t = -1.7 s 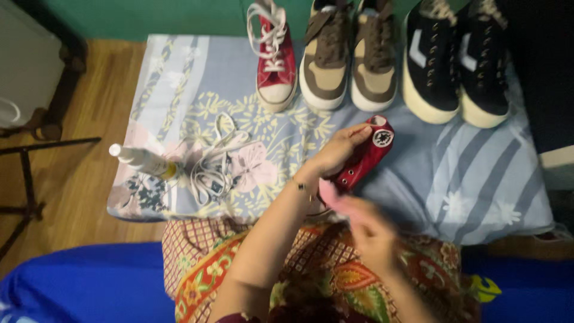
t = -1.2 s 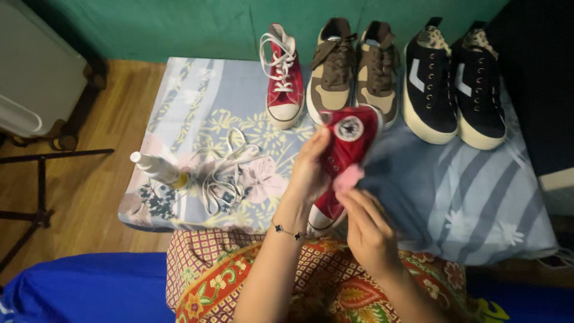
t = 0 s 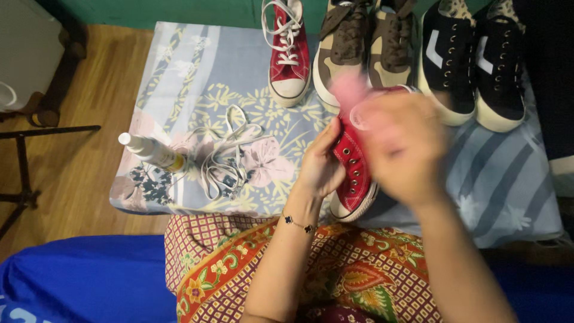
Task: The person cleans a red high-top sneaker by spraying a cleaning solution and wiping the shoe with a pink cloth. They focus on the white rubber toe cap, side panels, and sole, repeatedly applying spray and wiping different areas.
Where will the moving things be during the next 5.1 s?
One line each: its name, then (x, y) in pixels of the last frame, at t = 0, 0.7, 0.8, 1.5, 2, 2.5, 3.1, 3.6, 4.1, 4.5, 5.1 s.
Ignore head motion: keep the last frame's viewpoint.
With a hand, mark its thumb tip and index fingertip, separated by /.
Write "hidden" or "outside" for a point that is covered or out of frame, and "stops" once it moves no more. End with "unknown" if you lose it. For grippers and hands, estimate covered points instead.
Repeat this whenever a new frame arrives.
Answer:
red high-top sneaker without laces: (359, 157) (364, 153) (362, 154) (351, 150) (338, 147) (337, 147) (345, 140) (348, 155) (359, 158) (361, 137) (363, 150)
pink cloth: (352, 93) (336, 125) (344, 126) (351, 132) (357, 105) (331, 102) (346, 139) (352, 113) (368, 92) (362, 154) (388, 153)
left hand: (333, 121)/(357, 114) (337, 116)/(355, 109) (335, 117)/(354, 108) (319, 114)/(337, 102) (306, 115)/(329, 102) (308, 110)/(323, 108) (316, 113)/(332, 99) (321, 120)/(340, 115) (329, 123)/(356, 117) (321, 119)/(352, 113) (393, 138)/(384, 109)
right hand: (385, 104)/(374, 110) (367, 125)/(356, 113) (370, 127)/(358, 116) (360, 150)/(361, 141) (342, 138)/(352, 117) (350, 137)/(340, 115) (350, 168)/(333, 139) (349, 143)/(341, 122) (378, 114)/(371, 93) (398, 172)/(373, 156) (359, 198)/(367, 172)

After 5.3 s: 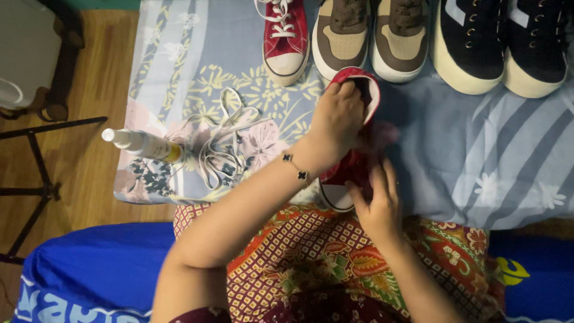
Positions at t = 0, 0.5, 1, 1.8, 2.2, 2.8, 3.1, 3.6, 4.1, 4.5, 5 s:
red high-top sneaker without laces: (353, 148) (349, 157) (351, 162) (350, 167) (347, 160) (336, 162) (322, 162) (325, 151) stops
pink cloth: (380, 137) (380, 145) (381, 150) (381, 204) (426, 143) (335, 126) (330, 119) (320, 162) (294, 185) (311, 145) (306, 105)
left hand: (358, 137)/(352, 110) (349, 122)/(345, 103) (344, 123)/(338, 113) (359, 138)/(353, 144) (344, 127)/(348, 136) (334, 122)/(344, 124) (322, 132)/(331, 143) (310, 125)/(324, 138) (303, 121)/(322, 132) (308, 126)/(324, 131) (307, 124)/(326, 122)
right hand: (349, 184)/(371, 154) (348, 187)/(372, 156) (349, 188)/(373, 159) (365, 210)/(378, 181) (374, 178)/(373, 154) (338, 157)/(330, 129) (328, 161)/(325, 129) (324, 180)/(308, 147) (314, 211)/(294, 190) (305, 175)/(295, 155) (308, 142)/(296, 119)

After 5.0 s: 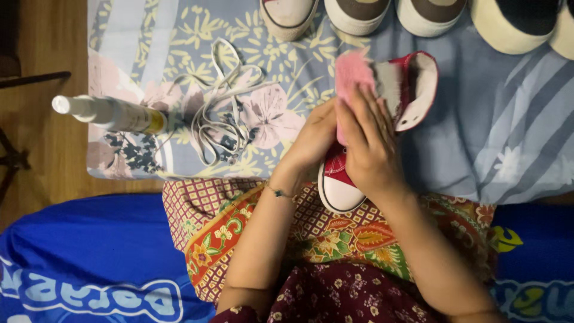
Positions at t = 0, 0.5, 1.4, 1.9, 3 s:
red high-top sneaker without laces: (370, 133) (369, 130) (376, 129) (370, 149) (399, 137)
pink cloth: (357, 81) (374, 94) (398, 202) (394, 174) (429, 150)
left hand: (348, 100)/(367, 94) (345, 93)/(366, 95) (352, 94)/(362, 98) (418, 121)/(420, 103) (403, 161)/(391, 133)
right hand: (357, 126)/(345, 99) (364, 133)/(353, 106) (424, 190)/(412, 168) (394, 135)/(418, 101) (442, 108)/(445, 105)

